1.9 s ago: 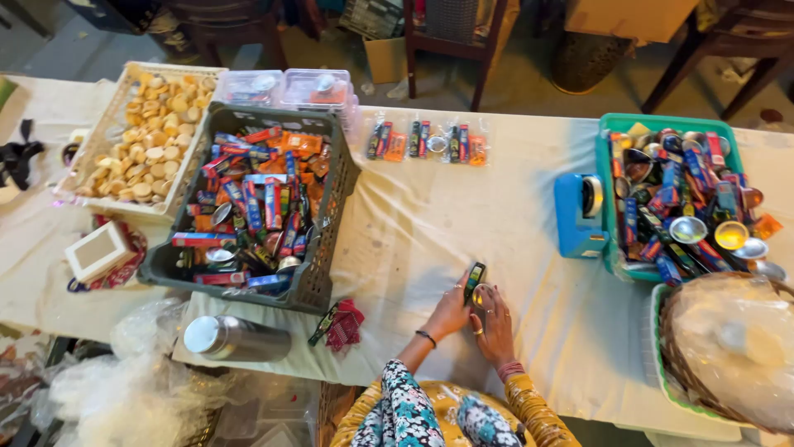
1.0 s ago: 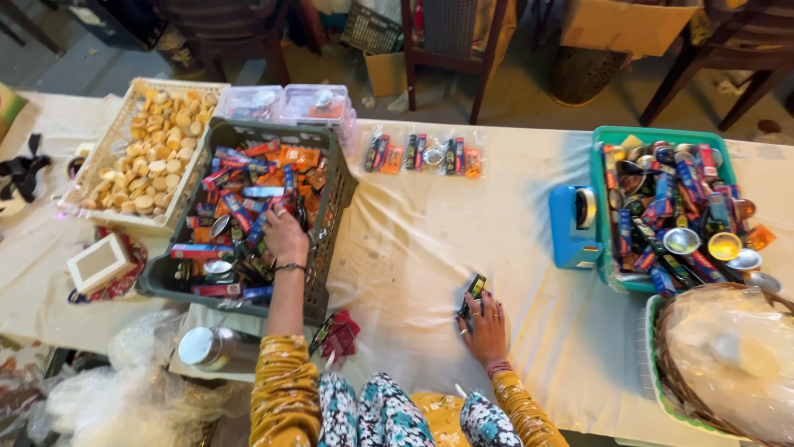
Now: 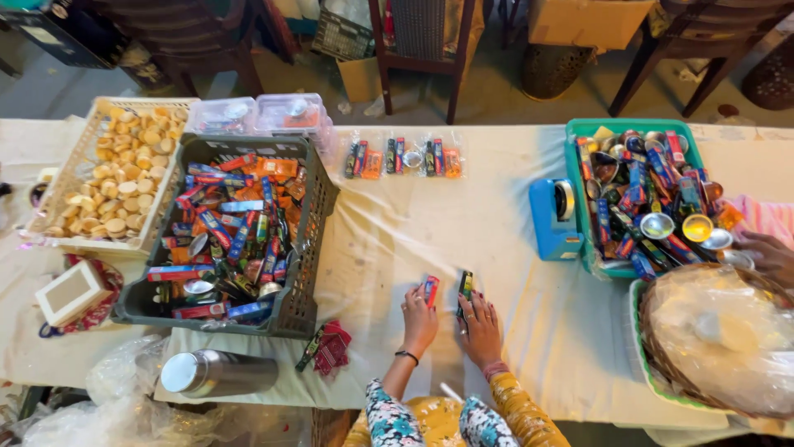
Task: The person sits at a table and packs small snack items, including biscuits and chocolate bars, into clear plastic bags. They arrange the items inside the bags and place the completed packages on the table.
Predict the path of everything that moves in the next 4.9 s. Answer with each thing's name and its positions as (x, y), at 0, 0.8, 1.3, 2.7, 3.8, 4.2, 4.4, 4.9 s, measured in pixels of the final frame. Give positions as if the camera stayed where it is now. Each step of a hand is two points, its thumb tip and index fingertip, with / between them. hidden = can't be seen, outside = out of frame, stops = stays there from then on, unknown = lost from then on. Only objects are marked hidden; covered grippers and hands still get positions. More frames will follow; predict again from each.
blue and red toothpaste box: (429, 292) (439, 308) stops
left hand: (431, 300)/(421, 280) (533, 419)/(576, 364) outside unknown
right hand: (459, 318)/(461, 292) (478, 288)/(488, 262) (485, 287)/(486, 270) (480, 272)/(479, 271) (568, 220)/(558, 220) (363, 420)/(335, 398) outside (353, 442)/(334, 428)

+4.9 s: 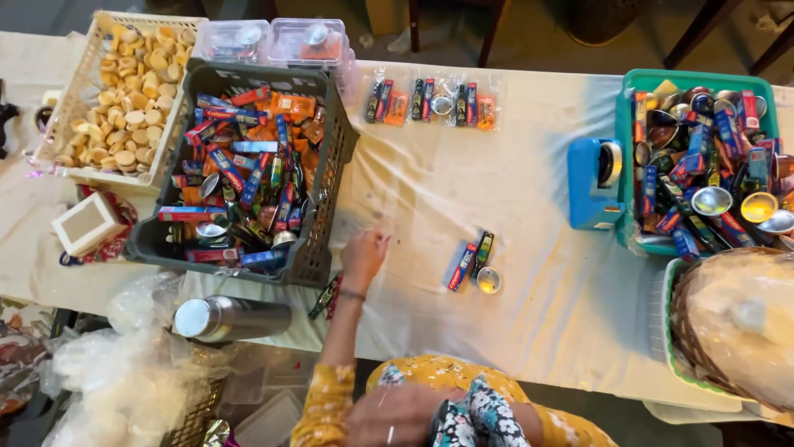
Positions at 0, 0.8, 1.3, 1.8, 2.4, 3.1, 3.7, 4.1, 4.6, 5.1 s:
black and green toothpaste box: (483, 253) (483, 253) (481, 249) (431, 242) stops
blue and red toothpaste box: (462, 267) (468, 260) (460, 257) (411, 260) stops
small steel bowl: (488, 281) (488, 281) (481, 272) (475, 264) (465, 261) (463, 255) (467, 259) (470, 261) (472, 253) hidden
red checked cloth: (335, 298) (514, 283) (487, 284) (485, 268) (470, 273) (469, 266) (468, 244) (480, 255) (479, 256) (469, 256)
left hand: (388, 236)/(381, 240) (468, 275)/(461, 258) (476, 285)/(487, 259) (477, 258)/(473, 247) (434, 244)/(467, 244) (437, 241)/(469, 239) (435, 244)/(466, 240) (438, 243)/(481, 245) (433, 243)/(473, 237) (444, 247)/(474, 249)
right hand: (373, 391)/(356, 376) (508, 287)/(507, 261) (489, 297)/(487, 274) (477, 277)/(494, 257) (455, 297)/(454, 269) (465, 285)/(473, 254) (453, 274)/(455, 243) (481, 265)/(475, 252) (475, 279)/(473, 265) (471, 274)/(464, 251)

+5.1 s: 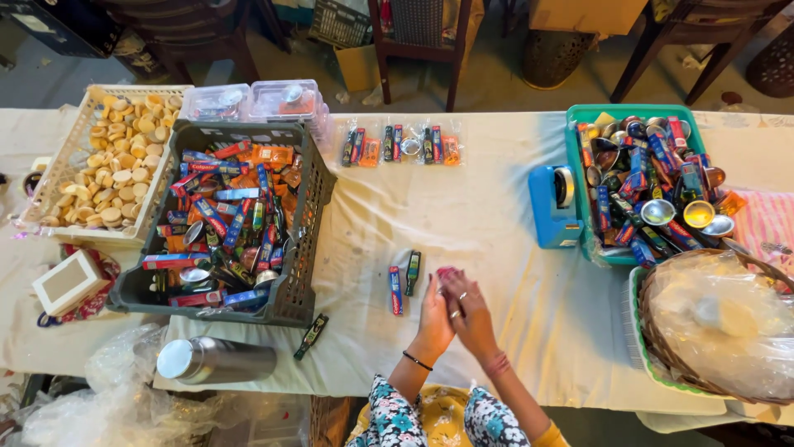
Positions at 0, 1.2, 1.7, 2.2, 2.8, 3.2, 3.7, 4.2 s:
red checked cloth: (448, 278) (458, 274) (441, 281) (448, 283) (441, 293) (437, 300) (440, 307) (441, 294)
left hand: (425, 273)/(453, 272) (443, 277)/(461, 267) (418, 270)/(447, 264) (419, 276)/(445, 274) (419, 278)/(441, 282) (410, 278)/(441, 270) (408, 281)/(443, 283) (417, 277)/(452, 280)
right hand: (452, 296)/(443, 275) (456, 295)/(456, 268) (444, 309)/(442, 284) (446, 301)/(441, 289) (454, 298)/(449, 289) (448, 311)/(437, 293) stops

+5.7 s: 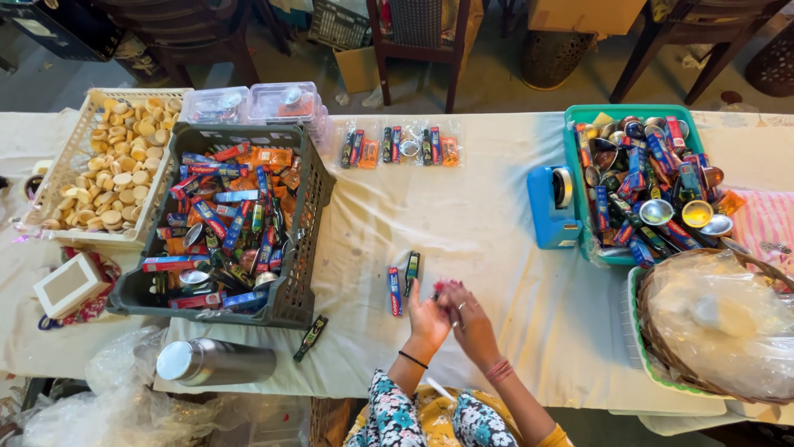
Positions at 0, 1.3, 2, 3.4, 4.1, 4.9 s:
blue and red toothpaste box: (395, 291) (395, 291) (395, 291) (392, 276) (432, 277) (476, 282)
red checked cloth: (443, 291) (434, 296) (439, 295) (500, 280) (432, 294) (469, 286)
left hand: (416, 282)/(449, 285) (424, 282)/(437, 283) (405, 279)/(438, 272) (402, 281)/(397, 271) (428, 282)/(431, 267) (465, 299)/(459, 305)
right hand: (454, 308)/(447, 288) (446, 313)/(443, 295) (442, 317)/(447, 298) (519, 279)/(508, 276) (442, 306)/(442, 288) (478, 288)/(471, 282)

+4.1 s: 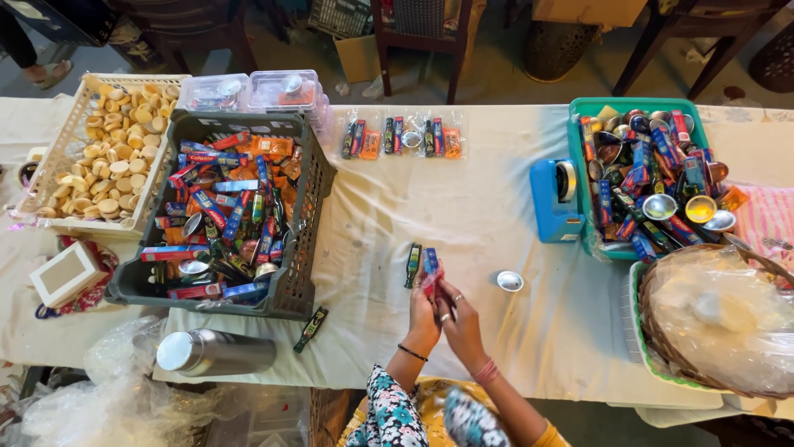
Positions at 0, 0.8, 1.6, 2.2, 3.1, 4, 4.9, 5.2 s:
blue and red toothpaste box: (432, 269) (475, 275) (498, 299) (495, 296) (478, 283) (465, 271) (463, 307) (476, 303)
red checked cloth: (432, 287) (468, 279) (508, 281) (510, 282) (489, 286) (471, 304) (460, 291) (490, 278)
left hand: (428, 274)/(431, 260) (465, 292)/(458, 298) (491, 321)/(482, 328) (469, 311)/(471, 327) (476, 311)/(474, 323) (465, 304)/(457, 331) (464, 312)/(454, 284) (474, 322)/(466, 294)
right hand: (442, 299)/(442, 281) (477, 282)/(471, 275) (522, 271)/(509, 274) (525, 264)/(515, 272) (490, 286)/(486, 276) (475, 296)/(463, 286) (473, 296)/(463, 282) (493, 279)/(489, 273)

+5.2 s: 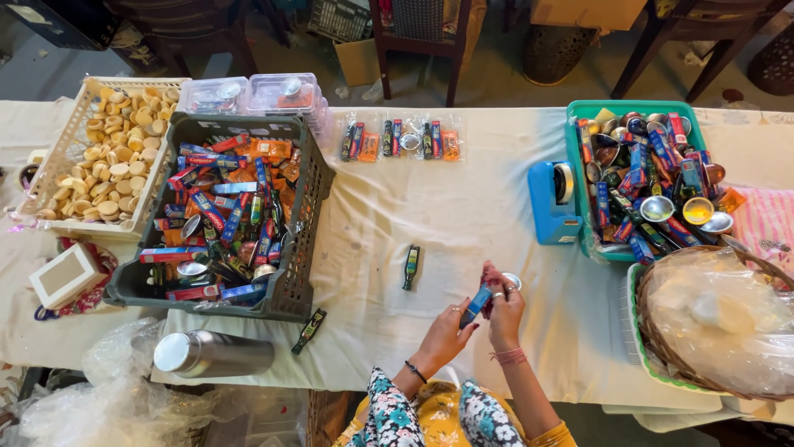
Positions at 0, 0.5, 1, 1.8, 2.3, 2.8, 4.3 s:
black and green toothpaste box: (411, 267) (411, 267) (417, 265) (462, 297) (486, 302) (481, 301) (460, 312)
blue and red toothpaste box: (475, 305) (476, 294) (491, 279) stops
red checked cloth: (490, 281) (482, 276) (506, 273) (462, 272) (497, 296) (478, 297) (457, 289)
left hand: (473, 325)/(466, 297) (444, 295)/(416, 262) (418, 284)/(413, 258) (465, 315)/(448, 282) (475, 321)/(467, 318) (477, 323)/(474, 333) (468, 323)/(452, 325)
right hand: (493, 282)/(489, 275) (478, 285)/(490, 268) (510, 283)/(508, 270) (467, 281)/(464, 265) (508, 278)/(500, 283) (502, 286)/(482, 284) (465, 293)/(465, 290)

